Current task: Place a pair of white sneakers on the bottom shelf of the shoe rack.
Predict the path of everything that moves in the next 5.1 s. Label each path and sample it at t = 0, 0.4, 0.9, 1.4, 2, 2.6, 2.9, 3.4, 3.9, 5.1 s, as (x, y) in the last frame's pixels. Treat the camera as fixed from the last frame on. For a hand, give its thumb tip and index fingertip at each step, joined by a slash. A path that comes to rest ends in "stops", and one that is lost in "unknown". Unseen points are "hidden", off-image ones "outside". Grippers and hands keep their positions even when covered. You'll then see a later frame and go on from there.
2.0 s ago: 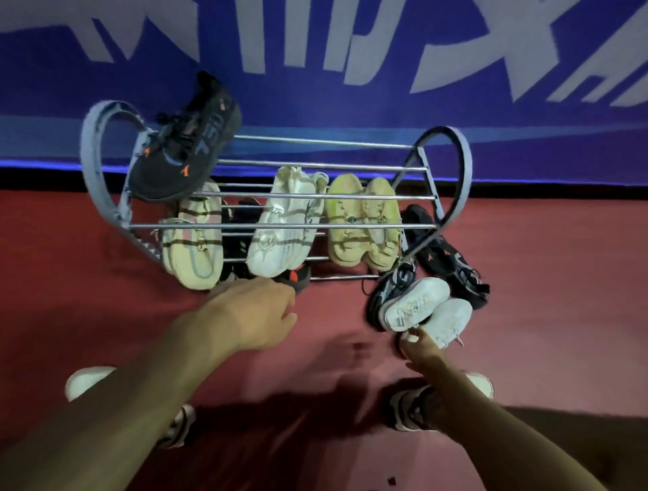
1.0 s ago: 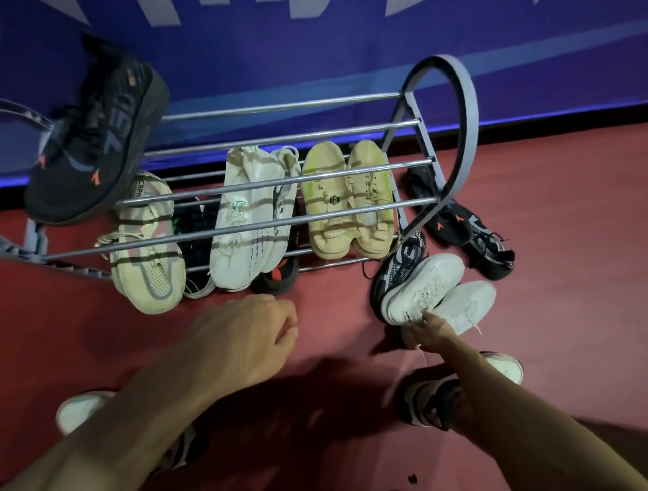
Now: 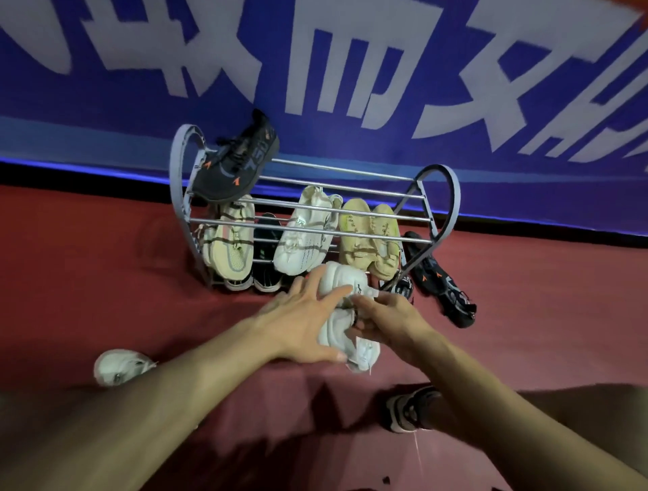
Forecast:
pair of white sneakers: (346, 316) (315, 346) (303, 385) (314, 359) (322, 328) (346, 328) (358, 321) (348, 309) (341, 327) (347, 346)
left hand: (346, 357)/(352, 284) (310, 319)/(312, 309) (317, 356)/(295, 339) (320, 323)/(293, 320) (313, 320)/(307, 305) (365, 298)/(322, 277) (359, 317)/(343, 275) (323, 298)/(318, 253) (321, 316)/(361, 293) (352, 295)/(356, 262)
right hand: (351, 298)/(349, 311) (311, 312)/(322, 322) (317, 410)/(354, 318) (302, 418)/(326, 322) (318, 371)/(347, 351) (331, 352)/(358, 332) (353, 336)/(376, 308) (354, 341)/(372, 319) (349, 344)/(372, 312) (368, 361)/(374, 353)

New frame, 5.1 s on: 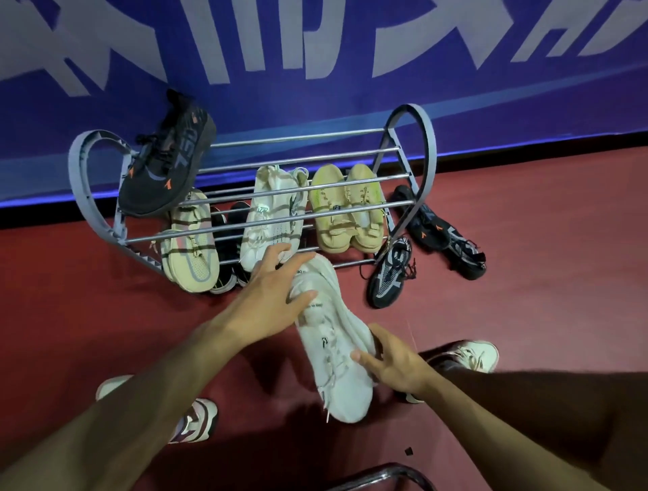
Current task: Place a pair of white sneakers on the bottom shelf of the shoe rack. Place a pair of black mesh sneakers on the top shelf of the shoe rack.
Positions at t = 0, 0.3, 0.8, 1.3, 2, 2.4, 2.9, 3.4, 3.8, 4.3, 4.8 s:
pair of white sneakers: (334, 339) (363, 320) (341, 273) (353, 272) stops
black and grey mesh sneaker: (390, 272) (390, 272) (390, 272) (390, 272) (390, 272) (390, 268) (457, 239) (461, 249) (456, 261) (422, 318) (357, 321)
black and grey mesh sneaker: (466, 255) (466, 255) (466, 255) (466, 255) (466, 255) (466, 255) (458, 264) (448, 274) (440, 283) (401, 296) (324, 286)
left hand: (315, 293)/(315, 253) (302, 277)/(313, 254) (297, 256)/(307, 254) (330, 251)/(338, 249) (358, 263)/(368, 263) (364, 263)/(372, 265) (359, 266)/(371, 267) (382, 272)/(391, 275) (374, 274)/(385, 277) (318, 279)/(329, 283) (227, 324)/(239, 311)
right hand: (355, 355)/(361, 344) (372, 327)/(383, 333) (349, 257)/(355, 253) (386, 276)/(394, 275) (384, 282)/(388, 293) (380, 278)/(385, 288) (459, 254)/(460, 256) (470, 258)/(472, 258) (453, 267)/(454, 275) (424, 317)/(421, 330) (364, 330)/(366, 336)

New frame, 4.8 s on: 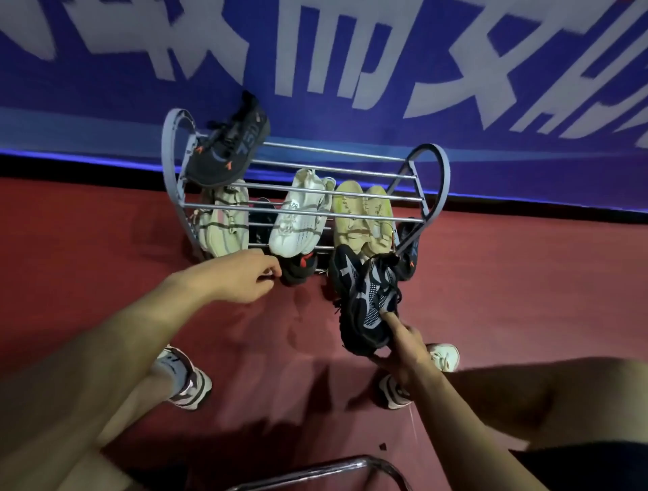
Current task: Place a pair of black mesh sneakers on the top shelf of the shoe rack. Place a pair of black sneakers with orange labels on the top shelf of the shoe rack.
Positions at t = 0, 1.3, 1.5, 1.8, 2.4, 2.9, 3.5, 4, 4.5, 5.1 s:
black and grey mesh sneaker: (372, 304) (390, 177) stops
black and grey mesh sneaker: (344, 273) (374, 164) stops
black sneaker with orange labels: (407, 253) (407, 253) (407, 253) (407, 253) (407, 253) (408, 256) (405, 293) (380, 294) (312, 176) (223, 152)
left hand: (273, 282)/(281, 275) (262, 255)/(268, 249) (278, 248)/(283, 244) (326, 241)/(332, 235) (355, 255)/(364, 258) (348, 262)/(352, 265) (350, 248)/(361, 257) (292, 256)/(306, 266) (232, 197)/(248, 201) (198, 177)/(204, 173)
right hand: (376, 311)/(373, 320) (396, 188)/(395, 192) (406, 193)/(402, 203) (423, 244)/(417, 248) (409, 275)/(407, 278) (410, 276)/(410, 274) (420, 310)/(424, 307) (405, 327)/(402, 319) (320, 212)/(309, 194) (234, 189)/(223, 195)

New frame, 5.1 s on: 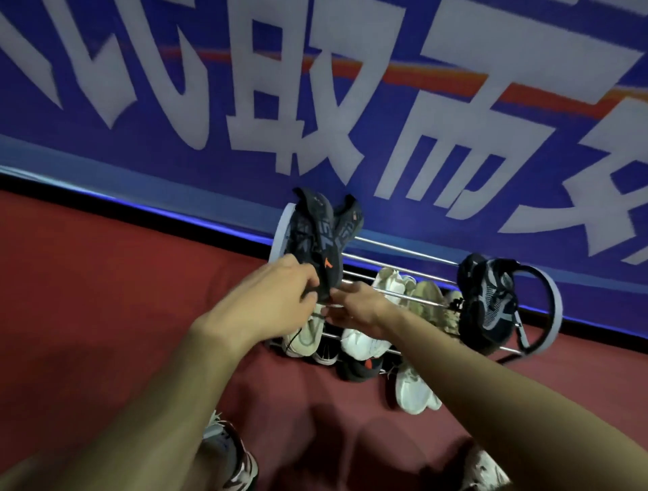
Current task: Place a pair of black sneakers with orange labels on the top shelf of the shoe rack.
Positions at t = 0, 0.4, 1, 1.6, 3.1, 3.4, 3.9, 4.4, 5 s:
black sneaker with orange labels: (316, 241) (315, 237) (315, 229) (321, 227) (342, 246) (340, 266) (351, 277) (398, 249) (354, 252)
black sneaker with orange labels: (345, 223) (345, 223) (338, 235) (351, 240) (354, 295) (341, 322) (333, 333) (359, 274) (315, 242)
left hand: (316, 291)/(319, 283) (327, 294)/(323, 266) (311, 273)/(299, 253) (312, 255)/(307, 245) (333, 280)/(332, 277) (331, 283)/(329, 280) (324, 285)/(323, 285) (324, 256)/(335, 239) (312, 291)/(302, 270)
right hand: (331, 290)/(319, 293) (340, 283)/(328, 264) (326, 273)/(323, 242) (343, 254)/(348, 244) (398, 264)/(398, 228) (381, 303)/(376, 258) (381, 311)/(380, 301) (402, 285)/(413, 287) (319, 263)/(334, 272)

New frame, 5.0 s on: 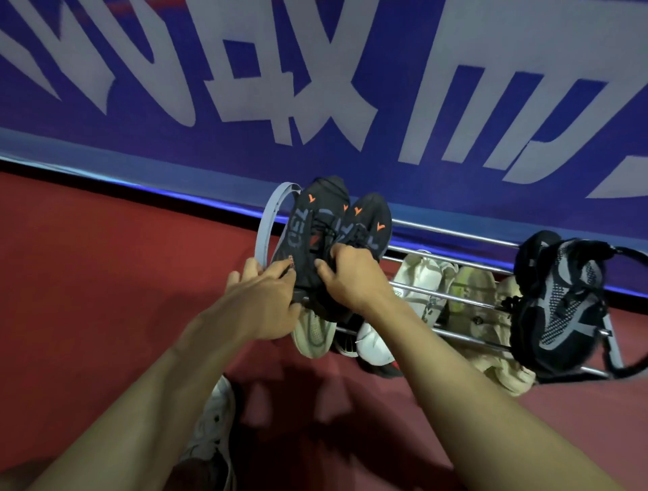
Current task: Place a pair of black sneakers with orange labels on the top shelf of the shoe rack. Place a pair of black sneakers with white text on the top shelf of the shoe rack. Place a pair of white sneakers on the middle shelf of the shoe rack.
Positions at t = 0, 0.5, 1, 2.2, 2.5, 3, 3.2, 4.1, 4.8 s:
black and grey mesh sneaker: (562, 306) (562, 306) (560, 309) (462, 239) (473, 234) (480, 268) (496, 279) (519, 295) (519, 295)
left hand: (303, 298)/(297, 268) (358, 273)/(363, 244) (462, 317)/(472, 294) (420, 307)/(429, 272) (409, 301)/(417, 276) (402, 310)/(410, 289) (397, 314)/(406, 295) (344, 374)/(354, 354) (334, 371)/(343, 351)
right hand: (317, 259)/(336, 269) (460, 286)/(463, 270) (577, 334)/(569, 273) (504, 245)/(518, 241) (502, 233)/(512, 236) (471, 329)/(478, 280) (491, 338)/(496, 309) (397, 397)/(402, 337) (369, 352)/(386, 328)

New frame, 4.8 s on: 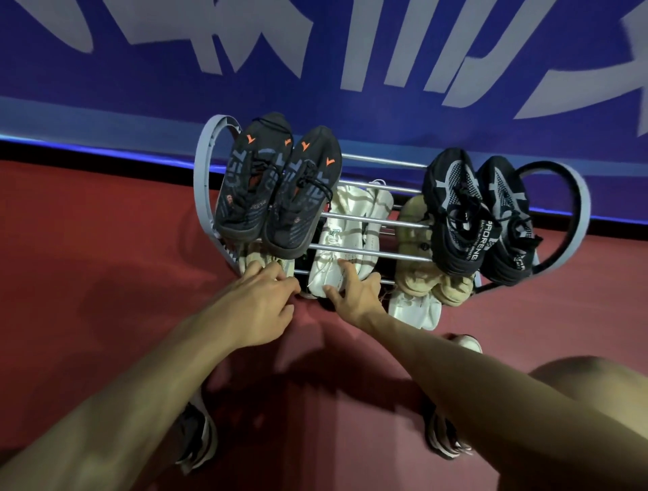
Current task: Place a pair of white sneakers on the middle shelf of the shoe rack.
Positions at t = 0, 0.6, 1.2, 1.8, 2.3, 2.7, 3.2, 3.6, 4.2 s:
white knit sneaker: (339, 239) (347, 254) (329, 255) (312, 314) (295, 339) (321, 334) (305, 346) (302, 361) (303, 369)
white knit sneaker: (373, 231) (387, 263) (374, 269) (408, 374) (400, 330) (391, 334) (395, 394) (392, 390) (399, 398)
left hand: (294, 301)/(302, 283) (349, 342)/(345, 294) (316, 308)/(330, 281) (244, 361)/(274, 344) (245, 338)/(271, 348) (300, 336)/(302, 324) (337, 316)/(360, 276) (362, 324)/(370, 284) (388, 322)/(376, 295)
right hand: (328, 285)/(342, 262) (344, 298)/(356, 287) (368, 288)/(370, 304) (433, 348)/(431, 365) (433, 319)/(450, 332) (409, 315)/(410, 308) (367, 322)/(407, 326) (355, 320)/(386, 318) (352, 331)/(386, 319)

